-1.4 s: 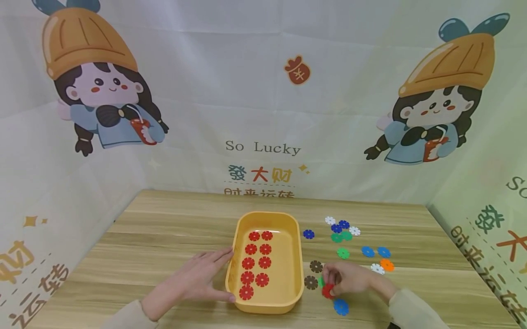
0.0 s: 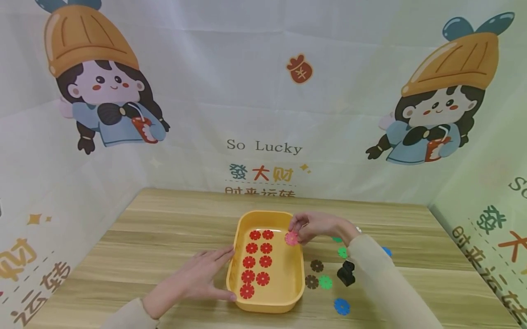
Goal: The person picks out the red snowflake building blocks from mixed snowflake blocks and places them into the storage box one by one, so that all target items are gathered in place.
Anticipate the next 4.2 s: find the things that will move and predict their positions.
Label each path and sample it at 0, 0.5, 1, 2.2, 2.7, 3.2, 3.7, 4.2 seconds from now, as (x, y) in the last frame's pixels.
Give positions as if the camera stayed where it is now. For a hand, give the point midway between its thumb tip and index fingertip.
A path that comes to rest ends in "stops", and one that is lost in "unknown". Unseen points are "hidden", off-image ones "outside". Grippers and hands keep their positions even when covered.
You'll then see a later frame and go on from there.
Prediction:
red snowflake block: (291, 239) (273, 237) (260, 245) (257, 276) (261, 287) (261, 291) stops
right hand: (286, 231) (268, 229) (256, 236) (252, 261) (252, 269) (252, 273) (252, 273) (252, 265)

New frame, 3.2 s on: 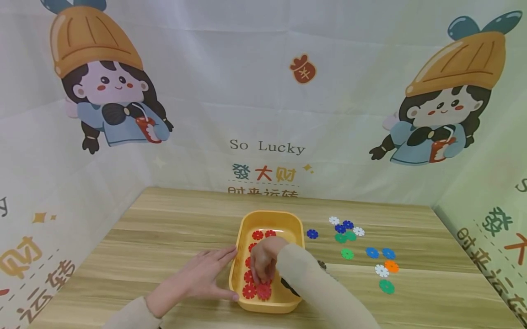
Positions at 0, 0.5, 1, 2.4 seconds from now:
right hand: (255, 273) (255, 273) (255, 265) (300, 234)

